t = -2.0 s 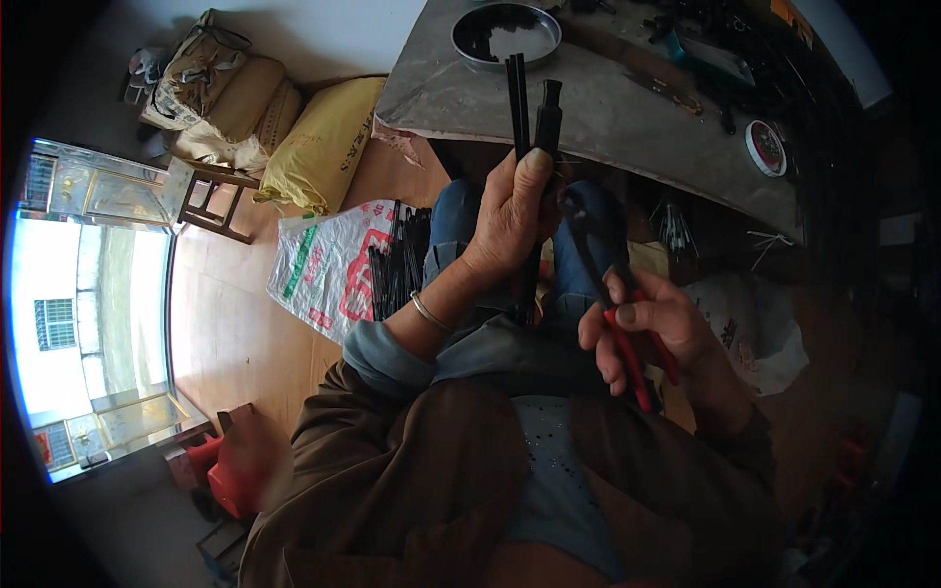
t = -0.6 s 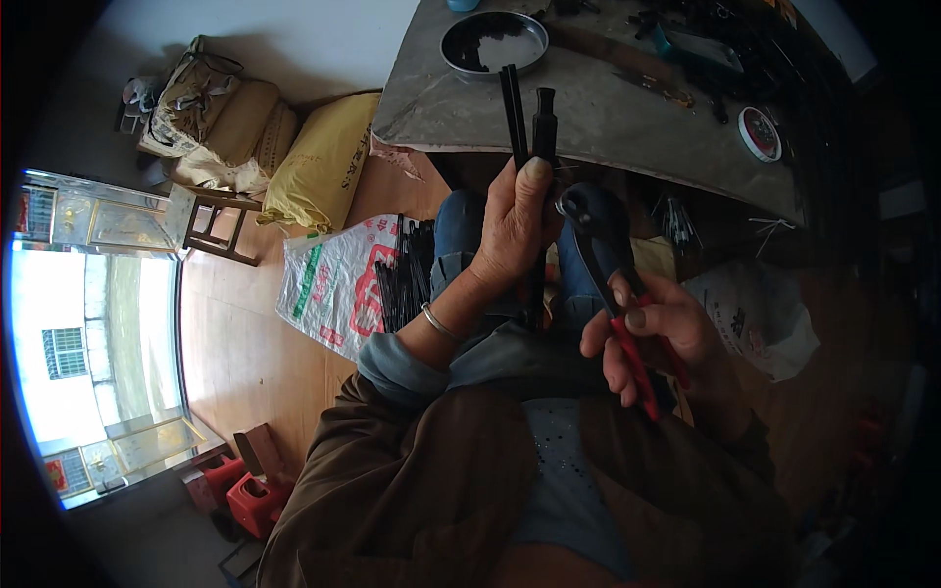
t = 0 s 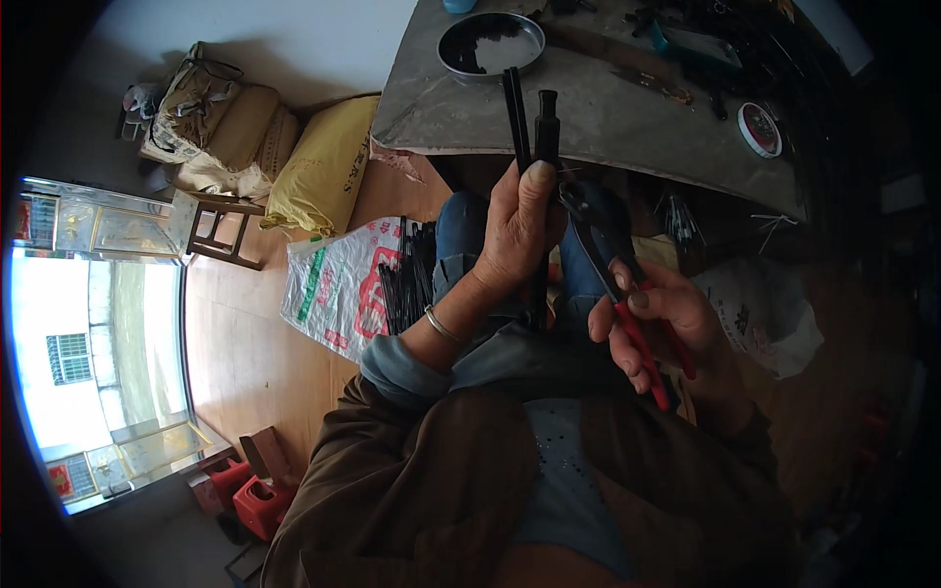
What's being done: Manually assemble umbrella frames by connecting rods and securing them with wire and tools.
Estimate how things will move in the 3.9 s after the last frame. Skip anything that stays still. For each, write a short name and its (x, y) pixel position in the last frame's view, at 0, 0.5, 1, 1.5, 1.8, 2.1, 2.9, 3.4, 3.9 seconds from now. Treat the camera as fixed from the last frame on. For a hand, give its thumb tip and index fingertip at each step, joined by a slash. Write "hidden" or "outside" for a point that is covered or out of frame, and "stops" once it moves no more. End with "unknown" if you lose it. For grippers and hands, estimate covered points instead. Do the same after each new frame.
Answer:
red-handled end-cutting pliers: (620, 291) (597, 275) (567, 269) (599, 147) (599, 152) (612, 183) (629, 220) (632, 226) (632, 261)
left hand: (536, 160)/(565, 180) (540, 151)/(554, 166) (527, 143)/(544, 165) (529, 147)/(561, 164) (530, 145)/(556, 164) (535, 147)/(553, 171) (536, 144)/(550, 175) (539, 152)/(554, 174) (532, 153)/(551, 183)
right hand: (641, 291)/(621, 283) (589, 288)/(591, 283) (568, 290)/(569, 281) (556, 179)/(586, 163) (564, 178)/(589, 167) (586, 200)/(602, 194) (641, 238)/(634, 209) (640, 256)/(636, 246) (656, 268)/(641, 275)

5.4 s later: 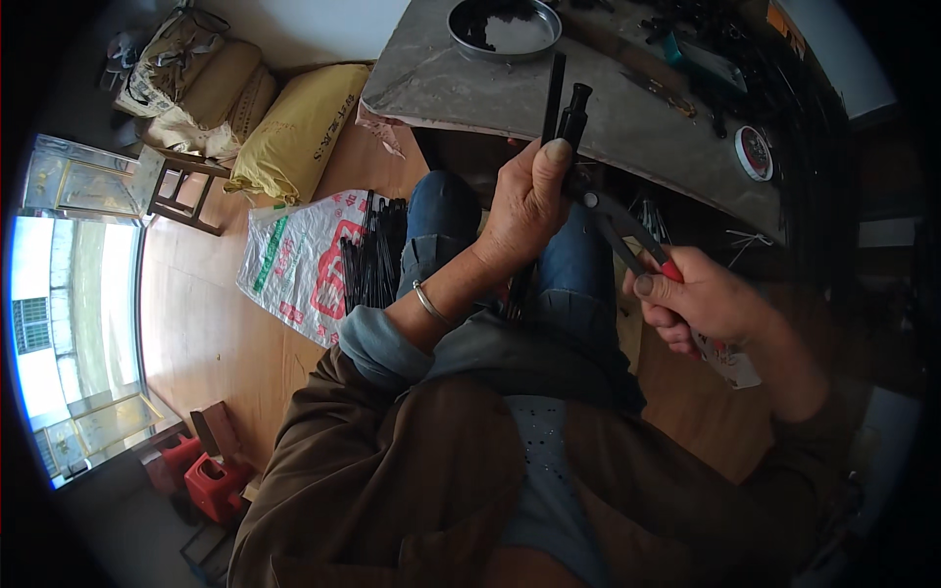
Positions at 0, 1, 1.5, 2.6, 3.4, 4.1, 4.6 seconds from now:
red-handled end-cutting pliers: (647, 259) (660, 218) (628, 246) (627, 141) (648, 227) (574, 260) (626, 234)
left hand: (558, 138)/(572, 180) (574, 142)/(572, 160) (560, 143)/(554, 178) (549, 138)/(580, 174) (555, 140)/(557, 171) (564, 140)/(559, 158) (550, 131)/(552, 169)
right hand: (635, 276)/(637, 292) (678, 225)/(690, 201) (629, 278)/(635, 265) (601, 172)/(628, 164) (664, 238)/(678, 218) (555, 285)/(584, 271) (635, 240)/(648, 207)

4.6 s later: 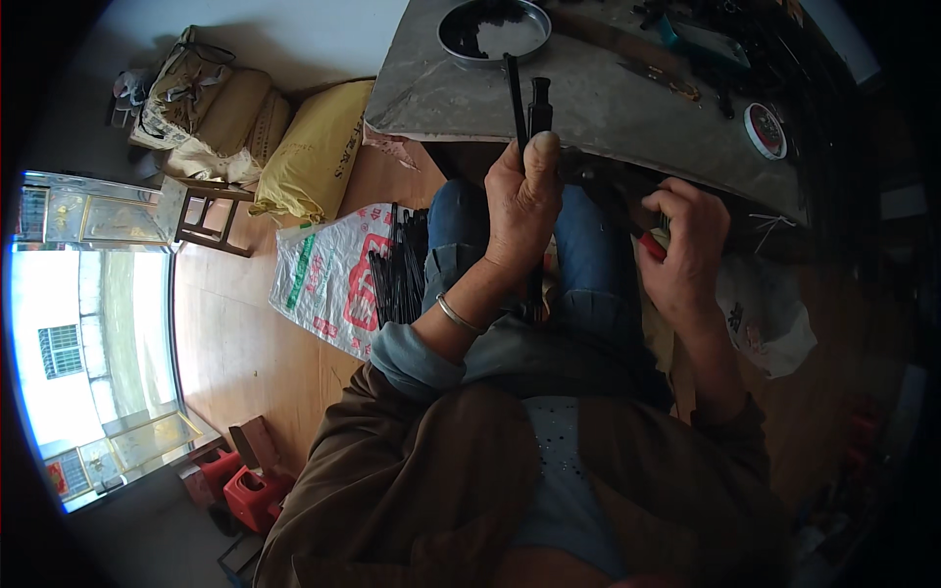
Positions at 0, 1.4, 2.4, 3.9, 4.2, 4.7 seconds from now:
red-handled end-cutting pliers: (638, 229) (626, 268) (660, 240) (623, 265) (626, 270) (603, 271)
left hand: (547, 133)/(556, 171) (540, 131)/(574, 171) (561, 145)/(582, 179) (534, 126)/(582, 176) (538, 123)/(590, 179) (521, 114)/(563, 154)
right hand: (649, 234)/(656, 200) (636, 316)/(630, 298) (673, 282)/(658, 245) (633, 286)/(599, 269) (630, 287)/(601, 284) (607, 286)/(601, 300)

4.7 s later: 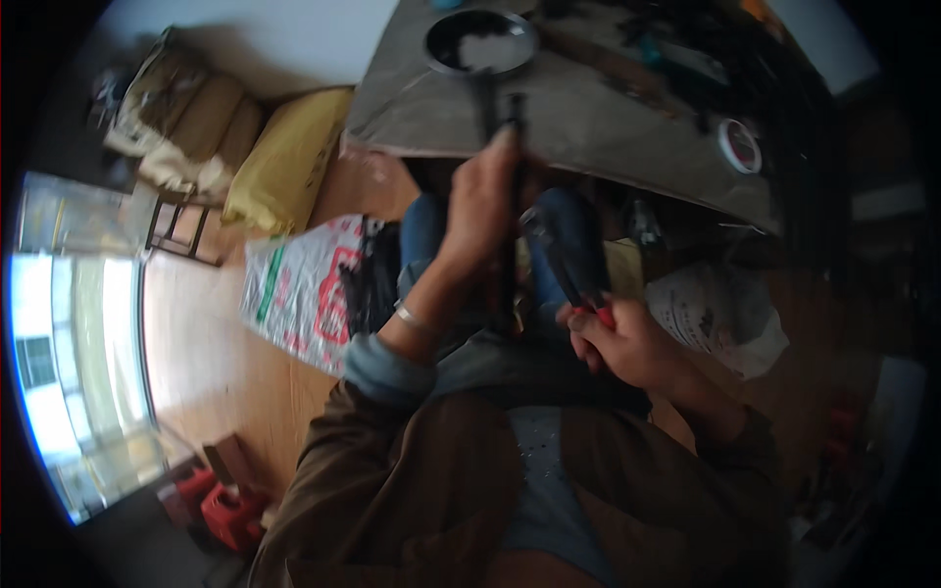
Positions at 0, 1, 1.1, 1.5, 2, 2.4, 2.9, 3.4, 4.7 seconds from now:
black umbrella frame (bundle of ribs and shaft): (506, 194) (512, 199) (510, 202) (507, 205) (513, 209) (485, 204) (478, 207) stops
red-handled end-cutting pliers: (576, 288) (736, 106) (746, 104) (721, 117) (746, 114) (569, 133) (556, 130) (551, 118) (552, 146)
left hand: (497, 136)/(535, 174) (505, 137)/(541, 175) (506, 138)/(543, 174) (502, 139)/(540, 176) (509, 143)/(542, 172) (468, 147)/(503, 156) (464, 155)/(506, 171) (460, 152)/(515, 174) (460, 150)/(515, 151)
right hand: (581, 302)/(575, 316) (736, 123)/(742, 124) (741, 119)/(745, 122) (727, 135)/(733, 133) (725, 114)/(722, 125) (539, 134)/(534, 161) (510, 134)/(506, 155) (513, 131)/(512, 146) (509, 158)/(511, 179)

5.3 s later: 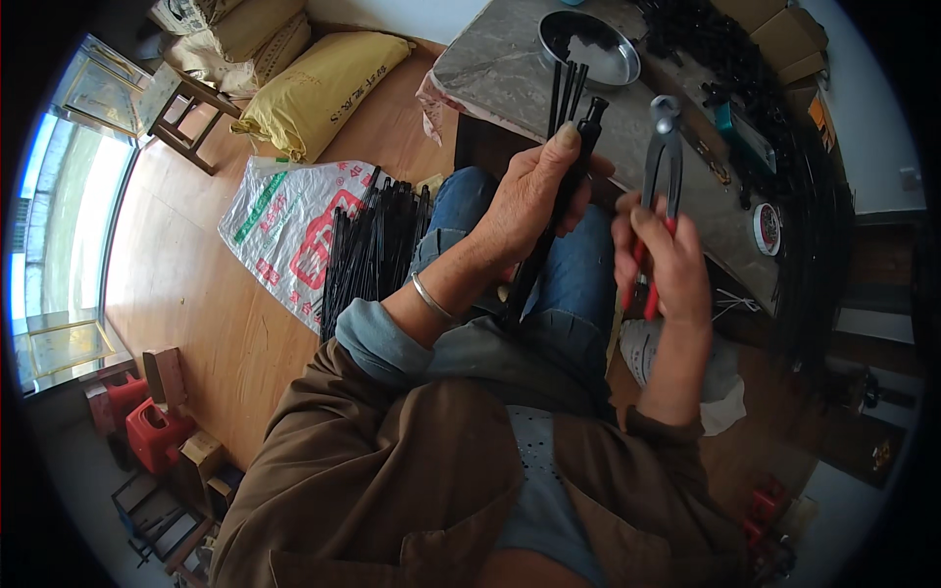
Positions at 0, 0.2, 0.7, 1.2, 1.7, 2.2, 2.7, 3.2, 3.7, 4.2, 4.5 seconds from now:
black umbrella frame (bundle of ribs and shaft): (559, 194) (538, 185) (574, 204) (580, 210) (578, 207) (577, 195) (590, 171) (458, 67) (680, 258) (580, 250) (576, 252)
red-handled end-cutting pliers: (657, 209) (639, 289) (633, 298) (673, 313) (673, 297) (655, 235) (697, 178) (704, 184) stops
left hand: (564, 124)/(601, 178) (554, 119)/(592, 176) (588, 135)/(616, 203) (596, 144)/(618, 220) (597, 135)/(613, 196) (587, 123)/(602, 160) (623, 127)/(613, 166) outside (552, 205)/(574, 235) (633, 200)/(634, 184) (617, 200)/(610, 188)
right hand: (637, 206)/(616, 212) (621, 297)/(607, 292) (623, 313)/(594, 302) (648, 319)/(639, 338) (653, 307)/(643, 302) (638, 246)/(645, 237) (682, 184)/(704, 175) (536, 317)/(512, 276) (715, 251)/(699, 253) (564, 226)/(578, 215) (593, 221)/(594, 214)

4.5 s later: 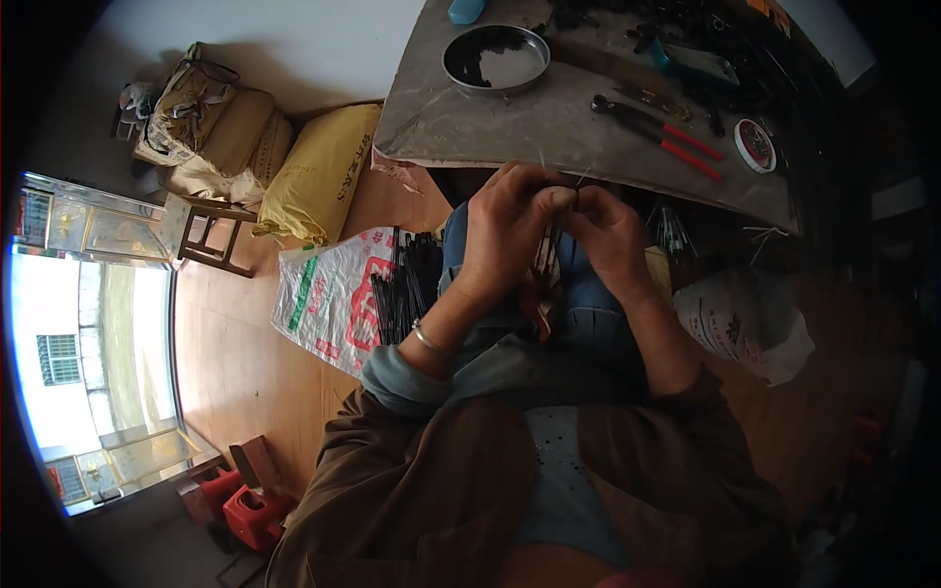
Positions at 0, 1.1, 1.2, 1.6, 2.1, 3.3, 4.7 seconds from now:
black umbrella frame (bundle of ribs and shaft): (548, 253) (550, 248) (550, 232) (553, 234) (557, 234) (546, 238) (548, 233)
left hand: (560, 191)/(554, 181) (537, 138)/(553, 164) (509, 68)/(502, 74) (484, 70)/(472, 64) (496, 59)/(484, 56) (528, 135)/(549, 145) (535, 128)/(546, 140)
right hand: (557, 218)/(559, 210) (550, 216)/(549, 209) (556, 212)/(553, 209) (554, 213)/(552, 212) (555, 212)/(551, 211) (547, 197)/(537, 200) (545, 196)/(540, 203)

